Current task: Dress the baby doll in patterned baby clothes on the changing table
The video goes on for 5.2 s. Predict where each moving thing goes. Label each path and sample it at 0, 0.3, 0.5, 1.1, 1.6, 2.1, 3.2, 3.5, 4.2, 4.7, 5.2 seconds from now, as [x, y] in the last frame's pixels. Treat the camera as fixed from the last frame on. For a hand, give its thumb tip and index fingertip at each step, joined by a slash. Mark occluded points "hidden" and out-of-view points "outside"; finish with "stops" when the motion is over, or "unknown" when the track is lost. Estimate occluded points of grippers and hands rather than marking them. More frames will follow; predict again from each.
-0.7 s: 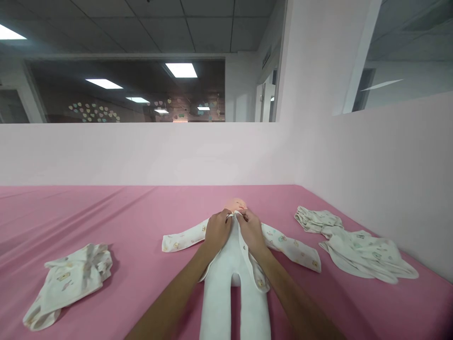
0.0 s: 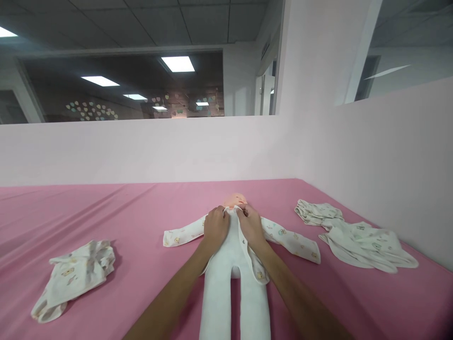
patterned baby shirt: [240, 229] [240, 229] [240, 230] [239, 231] [237, 230] [236, 230] [234, 221] [233, 221] [232, 222] stops
left hand: [224, 212]/[226, 216] [226, 211]/[228, 215] [226, 213]/[229, 212] [228, 213]/[230, 217] [228, 214]/[230, 217] [228, 212]/[231, 216] [222, 224]/[227, 221] [223, 224]/[227, 223] [226, 228]/[229, 232] [223, 230]/[226, 235] [225, 222]/[228, 232]
right hand: [237, 208]/[234, 209] [238, 208]/[234, 209] [237, 207]/[234, 209] [237, 208]/[233, 209] [234, 212]/[228, 211] [234, 215]/[231, 213] [240, 221]/[237, 226] [242, 225]/[236, 226] [235, 223]/[232, 221] [232, 228]/[227, 222] [236, 234]/[226, 225]

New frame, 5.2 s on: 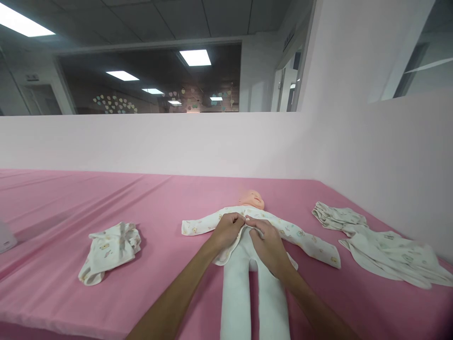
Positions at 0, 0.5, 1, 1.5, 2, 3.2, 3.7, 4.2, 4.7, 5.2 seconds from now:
patterned baby shirt: [248, 217] [250, 221] [255, 223] [256, 223] [257, 223] [257, 225] [255, 229] [260, 231] [268, 236] [260, 223]
left hand: [245, 217]/[247, 227] [242, 235]/[243, 230] [232, 241]/[237, 247] [246, 237]/[251, 244] [245, 236]/[252, 242] [247, 234]/[244, 245] [240, 263]/[245, 256] [232, 265]/[240, 257] [233, 264]/[235, 253] [217, 225]/[221, 225]
right hand: [255, 230]/[244, 220] [263, 241]/[258, 230] [266, 256]/[263, 258] [266, 239]/[264, 246] [259, 237]/[254, 236] [258, 253]/[250, 233] [276, 265]/[266, 261] [271, 265]/[265, 271] [278, 280]/[273, 271] [280, 230]/[279, 234]

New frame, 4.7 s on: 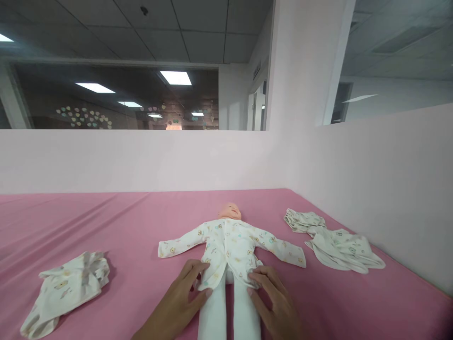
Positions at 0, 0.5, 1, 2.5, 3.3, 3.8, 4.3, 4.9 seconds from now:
patterned baby shirt: [230, 243] [230, 233] [232, 228] [226, 216] stops
patterned baby pants: [69, 287] [69, 287] [69, 287] [69, 287] [161, 273] [151, 310] [207, 332] outside
left hand: [209, 277]/[213, 266] [197, 240]/[200, 240] [205, 226]/[204, 237] [152, 247]/[152, 235] [134, 249]/[142, 259] [143, 255]/[132, 278] [168, 256]/[179, 252] [239, 313]/[231, 304]
right hand: [251, 286]/[247, 278] [255, 238]/[254, 242] [252, 230]/[254, 236] [249, 228]/[251, 221] [179, 286]/[190, 234] outside/[199, 324] [257, 267]/[246, 252] [246, 303]/[237, 287]

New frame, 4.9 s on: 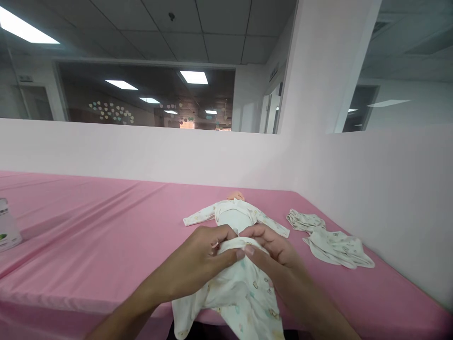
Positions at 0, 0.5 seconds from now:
patterned baby pants: [234, 285] [246, 298]
left hand: [244, 246]/[239, 248] [243, 262]/[238, 266]
right hand: [248, 242]/[243, 239] [258, 255]/[267, 278]

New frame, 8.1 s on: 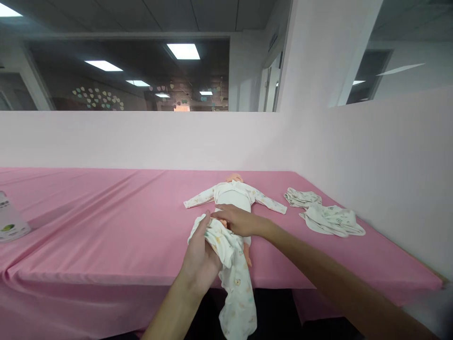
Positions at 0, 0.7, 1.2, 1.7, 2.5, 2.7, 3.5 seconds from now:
patterned baby pants: [230, 263] [229, 275] [230, 261] [233, 258] [243, 237] [240, 226] [249, 240]
left hand: [211, 214]/[222, 213] [220, 218]/[230, 220] [221, 237]/[228, 234] [222, 253]/[220, 243] [208, 246]/[211, 247] [218, 253]/[213, 251] [245, 221]/[246, 223]
right hand: [227, 224]/[213, 222] [229, 236]/[221, 231] [231, 219]/[230, 218] [245, 245]/[248, 240] [267, 225]/[267, 231] [267, 208]/[265, 211] [250, 215]/[244, 218]

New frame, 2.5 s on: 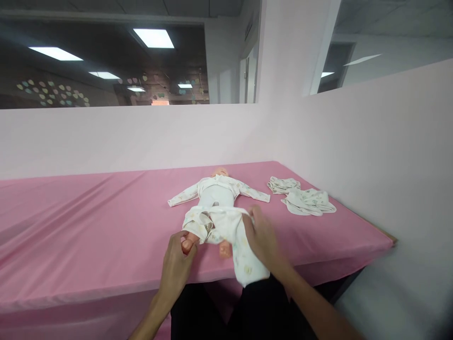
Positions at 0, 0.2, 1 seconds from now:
patterned baby pants: [226, 229] [224, 218] [233, 230]
left hand: [193, 242]/[197, 243] [203, 248]/[199, 246] [227, 213]/[229, 214]
right hand: [249, 214]/[250, 219] [249, 198]/[248, 201] [233, 206]/[228, 210]

